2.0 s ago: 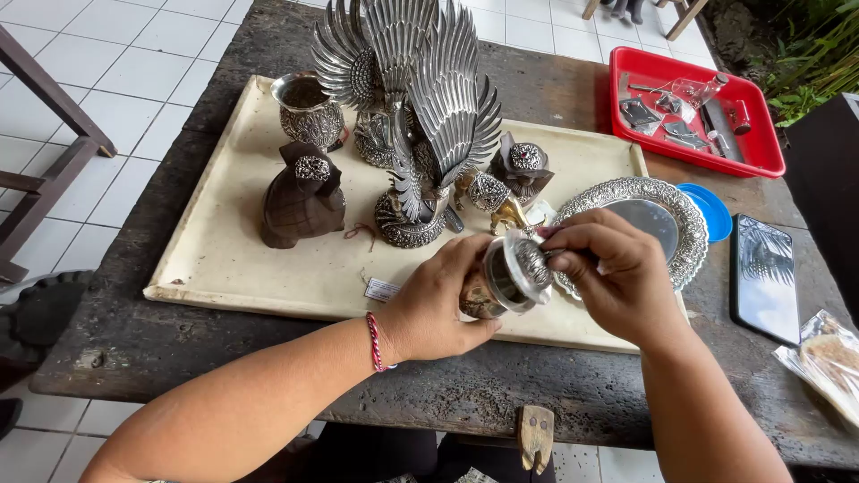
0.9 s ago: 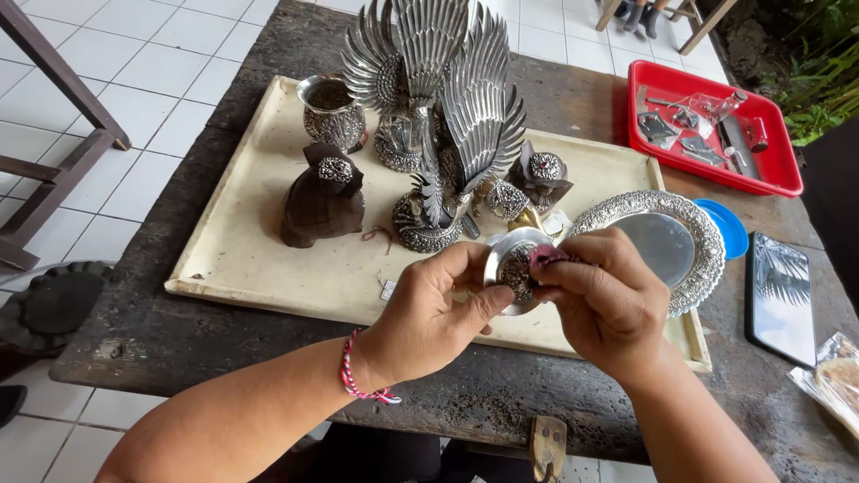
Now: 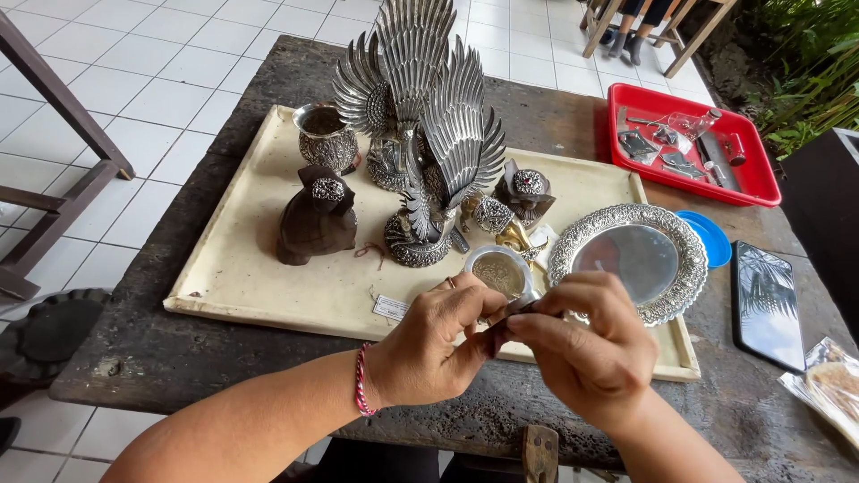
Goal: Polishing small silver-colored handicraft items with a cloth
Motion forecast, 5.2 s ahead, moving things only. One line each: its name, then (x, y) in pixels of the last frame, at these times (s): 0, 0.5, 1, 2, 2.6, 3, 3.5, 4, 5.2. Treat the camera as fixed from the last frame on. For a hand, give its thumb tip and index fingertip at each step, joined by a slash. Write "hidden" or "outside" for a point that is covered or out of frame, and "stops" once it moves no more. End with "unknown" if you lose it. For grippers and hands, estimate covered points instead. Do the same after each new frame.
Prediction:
ornate round silver lid: (507, 315) (518, 316) (511, 300) (510, 311) (515, 317) (500, 293) (508, 319) (505, 319) (495, 287)
small maroon polishing cloth: (499, 338) (538, 307) (578, 296) (532, 311) (522, 328) (525, 312) (537, 310) (530, 319) (525, 302)
left hand: (505, 334)/(506, 321) (505, 332)/(500, 319) (492, 313)/(499, 306) (498, 324)/(495, 316) (507, 331)/(517, 329) (475, 291)/(498, 289) (491, 315)/(507, 321) (485, 310)/(519, 295) (475, 290)/(494, 269)
right hand: (523, 326)/(514, 318) (551, 285)/(552, 288) (591, 303)/(592, 294) (543, 297)/(557, 292) (527, 316)/(539, 305) (538, 303)/(552, 295) (548, 311)/(561, 300) (546, 323)/(552, 318) (527, 302)/(540, 302)

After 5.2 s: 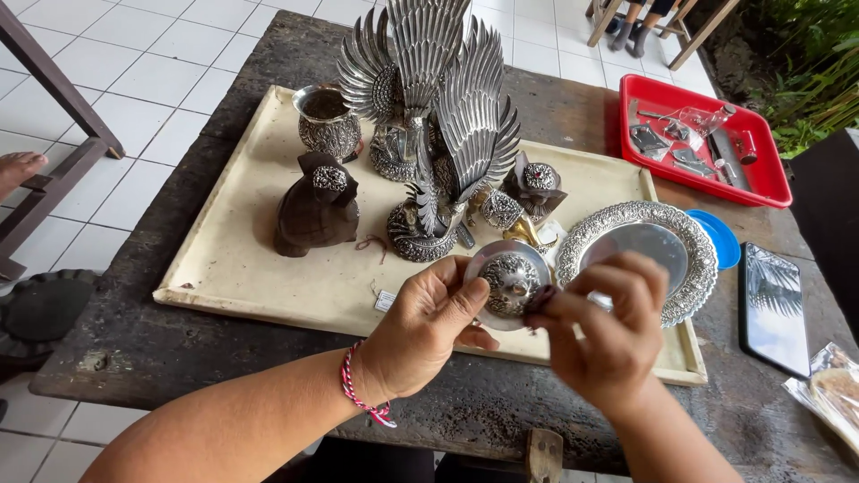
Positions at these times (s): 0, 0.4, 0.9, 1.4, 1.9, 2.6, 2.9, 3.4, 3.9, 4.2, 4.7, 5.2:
small silver jar: hidden hidden hidden hidden hidden (605, 272) (646, 159) (596, 176) (606, 174) stops
small maroon polishing cloth: (540, 302) (549, 303) (522, 322) (538, 291) (564, 268) hidden hidden hidden (512, 277) (524, 290) (521, 280) (498, 285)
left hand: (487, 288)/(506, 265) (492, 294)/(508, 282) (493, 292)/(504, 289) (492, 280)/(502, 287) (482, 267)/(496, 273) (476, 295)/(499, 285) (505, 292)/(509, 281) (490, 281)/(494, 274) (498, 295)/(510, 288) stops
right hand: (541, 302)/(555, 302) (552, 295)/(569, 300) (515, 343)/(520, 320) (536, 315)/(547, 298) (577, 271)/(588, 270) (638, 299)/(643, 289) (653, 163)/(664, 150) (612, 174)/(613, 165) (522, 278)/(516, 270) (536, 287)/(533, 286) (516, 285)/(516, 283) (517, 296)/(499, 292)

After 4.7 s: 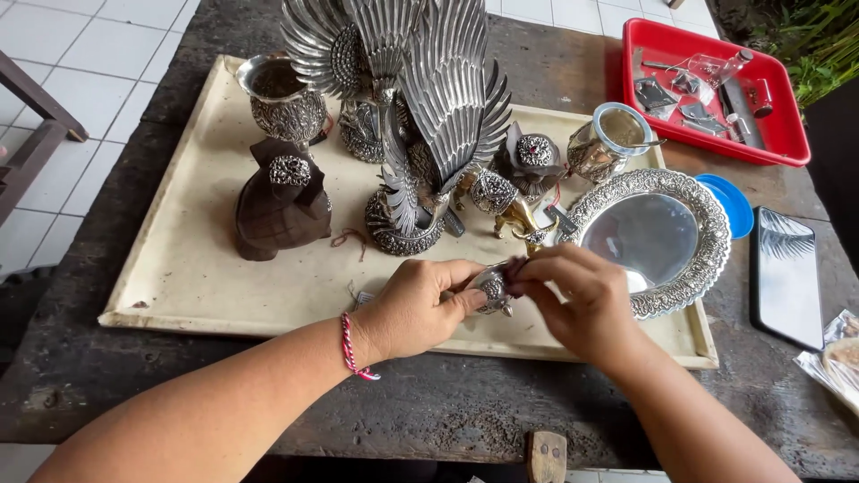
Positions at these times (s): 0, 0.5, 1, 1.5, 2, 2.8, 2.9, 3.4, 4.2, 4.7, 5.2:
small maroon polishing cloth: (514, 275) (488, 284) (502, 304) (500, 297) (517, 282) (513, 283) (480, 303) (489, 297) (479, 308) (510, 287) (503, 282)
left hand: (483, 295)/(493, 288) (484, 295)/(498, 288) (494, 301)/(493, 308) (493, 309)/(488, 305) (486, 311)/(499, 288) (484, 312)/(491, 304) (479, 309)/(484, 309) (490, 304)/(488, 306) (487, 311)/(491, 315) (474, 305)/(473, 310) (485, 309)/(471, 315)
right hand: (510, 280)/(509, 278) (511, 296)/(489, 294) (503, 294)/(501, 302) (509, 286)/(510, 285) (516, 272)/(525, 272) (515, 277)/(525, 272) (474, 306)/(485, 300) (488, 298)/(495, 290) (476, 308)/(485, 297) (510, 279)/(521, 273) (507, 282)/(516, 276)

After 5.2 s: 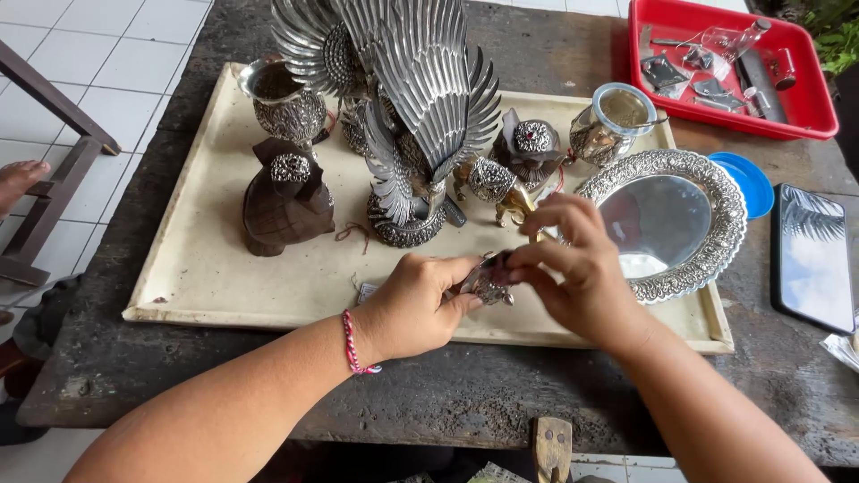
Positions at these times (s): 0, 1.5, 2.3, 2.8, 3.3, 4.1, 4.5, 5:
small maroon polishing cloth: (502, 268) (507, 265) (504, 275) (488, 275) (488, 265) (487, 279) (503, 264) (479, 283)
right hand: (506, 268)/(515, 262) (505, 266)/(519, 255) (504, 278)/(515, 266) (485, 281)/(493, 269) (484, 282)/(495, 267) (479, 294)/(498, 278) (494, 281)/(512, 272) (470, 308)/(486, 291)

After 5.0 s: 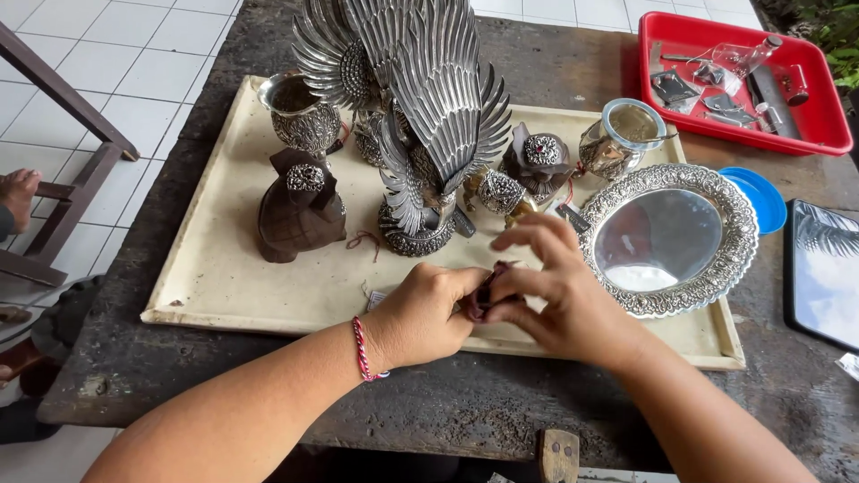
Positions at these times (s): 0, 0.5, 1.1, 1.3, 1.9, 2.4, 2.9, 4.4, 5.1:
ornate round silver lid: (482, 295) (500, 299) (502, 302) (503, 292) (500, 291) (498, 291) (507, 292) (500, 294) (492, 293)
small maroon polishing cloth: (487, 293) (507, 282) (502, 261) (520, 263) (528, 263) (531, 280) (524, 267) (498, 279) (488, 279)
left hand: (486, 304)/(481, 307) (489, 309)/(482, 312) (496, 310)/(485, 315) (489, 309)/(478, 313) (487, 310)/(475, 311) (485, 308)/(477, 307) (493, 299)/(497, 290) (492, 293)/(501, 283) (482, 290)/(483, 300)
right hand: (478, 317)/(494, 300) (504, 289)/(524, 273) (492, 283)/(510, 273) (516, 268)/(533, 260) (522, 269)/(539, 260) (525, 279)/(530, 272) (520, 278)/(520, 271) (493, 280)/(508, 267) (478, 287)/(487, 275)

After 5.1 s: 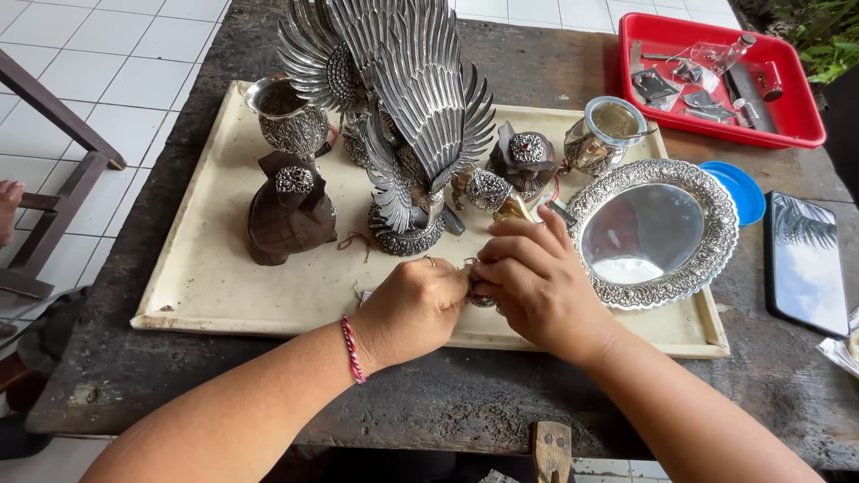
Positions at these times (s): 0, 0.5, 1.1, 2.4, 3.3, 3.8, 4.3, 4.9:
small maroon polishing cloth: (476, 275) (507, 275) (484, 280) (525, 282) (504, 289) (500, 288) (492, 295) (496, 287)
left hand: (471, 286)/(472, 296) (462, 295)/(465, 291) (478, 304)/(455, 305) (463, 297)/(456, 301) (467, 295)/(458, 301) (471, 302)/(460, 308) (488, 311)/(465, 312) (466, 309)/(450, 312)
right hand: (466, 283)/(475, 271) (501, 268)/(515, 264) (482, 304)/(486, 298) (521, 287)/(520, 283) (504, 293)/(515, 257) (498, 293)/(506, 252) (483, 281)/(485, 285) (491, 274)/(498, 283)

